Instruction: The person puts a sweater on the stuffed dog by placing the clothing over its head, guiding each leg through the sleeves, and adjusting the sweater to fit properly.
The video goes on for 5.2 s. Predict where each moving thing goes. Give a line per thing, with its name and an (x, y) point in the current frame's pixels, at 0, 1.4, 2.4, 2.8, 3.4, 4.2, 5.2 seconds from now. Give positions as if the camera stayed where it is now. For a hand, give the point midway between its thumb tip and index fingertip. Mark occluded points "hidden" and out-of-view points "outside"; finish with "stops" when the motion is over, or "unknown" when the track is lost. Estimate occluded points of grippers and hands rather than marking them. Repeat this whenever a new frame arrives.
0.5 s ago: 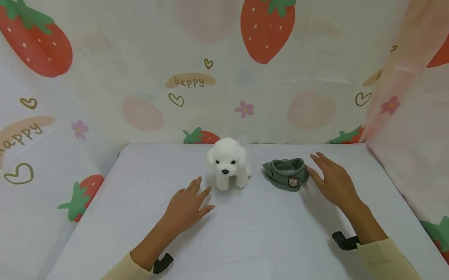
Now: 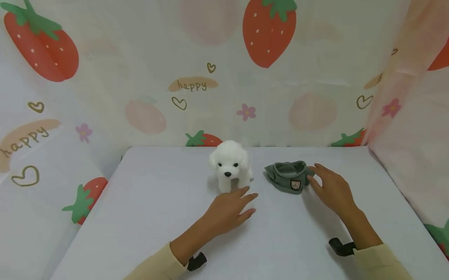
small green sweater with badge: (288, 177) (290, 179) (259, 160) (237, 152) (232, 154) (231, 155) (233, 158)
left hand: (251, 198) (273, 169) (235, 150) (215, 144) (211, 147) (199, 143) (209, 157)
right hand: (300, 171) (296, 168) (274, 150) (252, 141) (250, 139) (244, 166) (245, 168)

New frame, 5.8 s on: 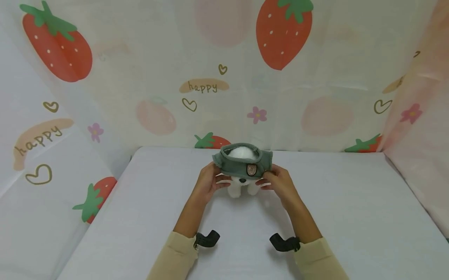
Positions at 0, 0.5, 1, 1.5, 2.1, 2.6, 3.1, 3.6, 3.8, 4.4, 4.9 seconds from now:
small green sweater with badge: (243, 163) (244, 165) (243, 165) (243, 165) (243, 169) (245, 177) (243, 174) (243, 177) (243, 177) (244, 179) (245, 180)
left hand: (221, 160) (223, 164) (221, 167) (223, 174) (223, 182) (223, 188) (211, 158) (232, 152) (233, 153) (230, 158) (228, 160)
right hand: (255, 169) (259, 167) (260, 173) (253, 185) (248, 186) (249, 193) (271, 171) (247, 153) (245, 155) (251, 157) (253, 159)

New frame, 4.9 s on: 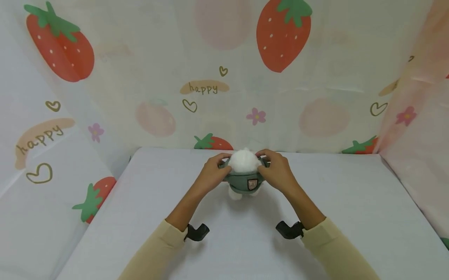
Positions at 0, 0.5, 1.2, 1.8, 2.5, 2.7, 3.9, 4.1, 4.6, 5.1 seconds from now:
left hand: (228, 160) (228, 164) (227, 167) (235, 179) (243, 198) (244, 200) (224, 165) (222, 165) (224, 165) (229, 165)
right hand: (253, 160) (255, 162) (256, 167) (240, 157) (243, 154) (244, 154) (258, 165) stops

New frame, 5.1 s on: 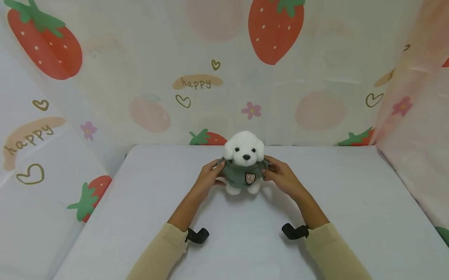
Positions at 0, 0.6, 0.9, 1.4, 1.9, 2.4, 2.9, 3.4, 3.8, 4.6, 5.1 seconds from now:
white stuffed dog: (244, 164) (254, 179) (257, 188) (255, 192) (254, 196) stops
small green sweater with badge: (243, 174) (256, 168) (258, 174) (257, 176) (251, 174) (249, 173) (248, 173) (249, 175) (247, 175) (249, 179) (247, 182)
left hand: (224, 161) (231, 173) (234, 182) (237, 183) (235, 180) (235, 177) (233, 170) (244, 181) (239, 179) (231, 169) (236, 172)
right hand: (256, 161) (267, 170) (269, 177) (270, 178) (243, 170) (240, 169) (241, 168) (245, 169) (241, 173) (245, 165) (244, 170)

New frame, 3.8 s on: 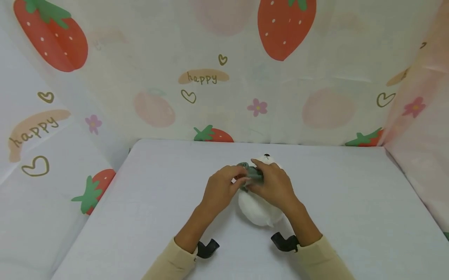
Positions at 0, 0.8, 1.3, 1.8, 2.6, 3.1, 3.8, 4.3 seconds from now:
white stuffed dog: (258, 198) (261, 195) (259, 196) (260, 197) (261, 198) (259, 197) (272, 197) (273, 197)
small green sweater with badge: (252, 173) (254, 178) (252, 180) (252, 183) (255, 186) (257, 182) (276, 190) (278, 191)
left hand: (244, 177) (236, 166) (240, 170) (241, 174) (244, 177) (241, 178) (255, 179) (256, 186)
right hand: (245, 171) (250, 164) (248, 168) (251, 169) (253, 172) (247, 174) (263, 163) (266, 162)

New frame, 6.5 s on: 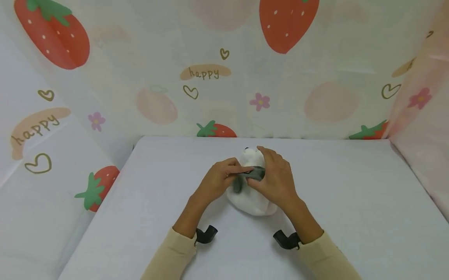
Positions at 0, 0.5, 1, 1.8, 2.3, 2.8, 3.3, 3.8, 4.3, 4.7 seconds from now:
white stuffed dog: (251, 187) (251, 184) (252, 183) (255, 182) (256, 183) (257, 183) (258, 183) (257, 184) (260, 181) (261, 181)
small green sweater with badge: (253, 173) (252, 171) (254, 171) (256, 169) (256, 172) (259, 173) (257, 174) (257, 174) (260, 174) (261, 175)
left hand: (242, 170) (239, 173) (242, 171) (243, 176) (247, 179) (249, 179) (250, 184) (248, 184) (242, 179) (248, 182)
right hand: (248, 162) (253, 163) (253, 163) (261, 165) (258, 169) (262, 164) (258, 171) (260, 172) (269, 166) (265, 167)

